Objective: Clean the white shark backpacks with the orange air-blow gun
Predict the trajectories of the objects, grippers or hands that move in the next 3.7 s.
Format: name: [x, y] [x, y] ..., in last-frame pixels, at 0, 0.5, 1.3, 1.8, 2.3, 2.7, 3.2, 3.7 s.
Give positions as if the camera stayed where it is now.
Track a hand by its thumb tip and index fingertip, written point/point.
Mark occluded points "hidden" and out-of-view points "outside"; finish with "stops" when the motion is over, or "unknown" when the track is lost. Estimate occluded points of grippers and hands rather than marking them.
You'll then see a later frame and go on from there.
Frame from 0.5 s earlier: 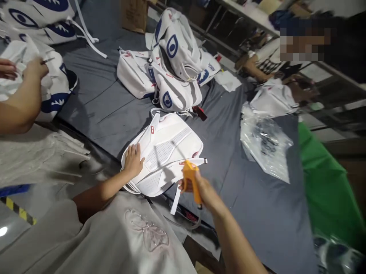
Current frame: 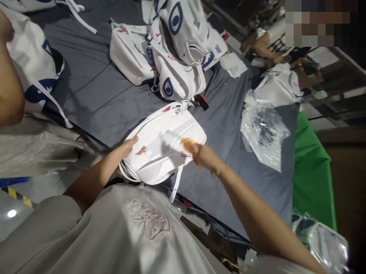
orange air-blow gun: [189, 145] [174, 159] [204, 168] [192, 182] [156, 181] [165, 183] [167, 189] [166, 190]
white shark backpack: [164, 143] [163, 142] [172, 142] [172, 145] [171, 144] [174, 142] [177, 143] [176, 144]
left hand: [138, 136]/[144, 144] [144, 144]/[142, 138] [162, 160]/[165, 153] [137, 141]/[137, 145] [146, 139]/[151, 148] [144, 135]/[152, 144] [143, 133]/[154, 145] [147, 135]/[155, 146]
right hand: [188, 143]/[187, 152] [180, 147]/[181, 156] [204, 164]/[207, 173] [192, 185]/[192, 189] [157, 187]/[157, 187] [162, 185]/[163, 188] [165, 189]/[166, 190] [165, 192]/[165, 193]

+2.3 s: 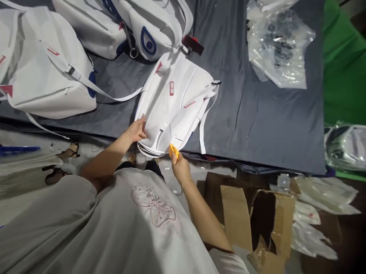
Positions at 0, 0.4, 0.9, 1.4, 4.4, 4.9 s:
orange air-blow gun: [173, 151] [183, 150] [187, 154] [186, 156] [185, 132] [150, 140]
white shark backpack: [173, 103] [175, 100] [176, 99] [176, 100] [173, 107] [160, 94]
left hand: [145, 114]/[154, 121] [140, 111]/[154, 117] [139, 108]/[156, 116] [144, 109]/[158, 117] [191, 129]/[184, 126] [183, 96]/[176, 99]
right hand: [176, 156]/[176, 156] [181, 152]/[182, 155] [185, 155]/[186, 156] [186, 158]/[186, 160] [180, 136]/[177, 137] [151, 142]/[155, 143]

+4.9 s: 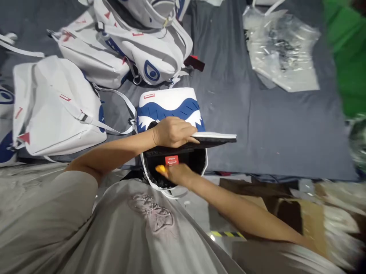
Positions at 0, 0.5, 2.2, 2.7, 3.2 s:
orange air-blow gun: [162, 170] [198, 180] [207, 197] [240, 185] [257, 145]
white shark backpack: [171, 133] [168, 131] [171, 143] [188, 126] [201, 113]
left hand: [198, 140]/[188, 137] [193, 131]/[184, 129] [166, 152]/[166, 141] unknown
right hand: [163, 171]/[167, 173] [194, 173]/[199, 179] [205, 197]/[199, 200] [236, 174]/[228, 173] [254, 142]/[245, 143]

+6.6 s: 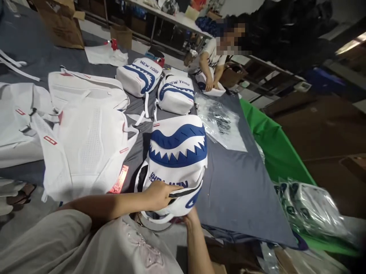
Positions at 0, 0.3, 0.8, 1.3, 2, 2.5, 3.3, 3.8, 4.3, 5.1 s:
orange air-blow gun: [195, 179] [246, 241] [226, 242] [201, 191] [168, 191] [203, 201] [223, 225] outside [175, 265] [171, 238]
white shark backpack: [174, 167] [224, 230] [166, 200] [163, 195] [156, 192] [161, 204] [167, 193] [166, 185] [166, 183] [173, 181]
left hand: [174, 198]/[183, 189] [208, 218]/[202, 207] [151, 216]/[143, 192] [136, 214]/[136, 200] [117, 200]/[122, 209] [161, 236]/[161, 210] [166, 228]/[168, 213] [126, 197]/[129, 202] [136, 186]/[145, 192] [143, 179]/[157, 195]
right hand: [184, 197]/[179, 194] [223, 230]/[214, 214] [234, 244]/[213, 225] [194, 195]/[195, 200] [163, 199]/[164, 198] [196, 201]/[201, 206] [220, 234]/[217, 229] outside unknown

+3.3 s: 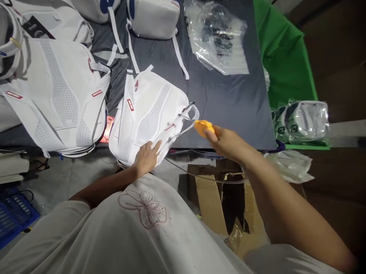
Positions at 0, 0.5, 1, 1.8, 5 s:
orange air-blow gun: [204, 129] [170, 181] [167, 171] [164, 157] hidden
white shark backpack: [149, 118] [152, 118] [152, 116] [158, 112] [160, 117]
left hand: [158, 150]/[158, 141] [115, 135]/[120, 139] [119, 122]/[132, 127] [125, 114]/[144, 127] [186, 135]/[175, 134]
right hand: [199, 134]/[200, 136] [168, 182]/[167, 181] unknown

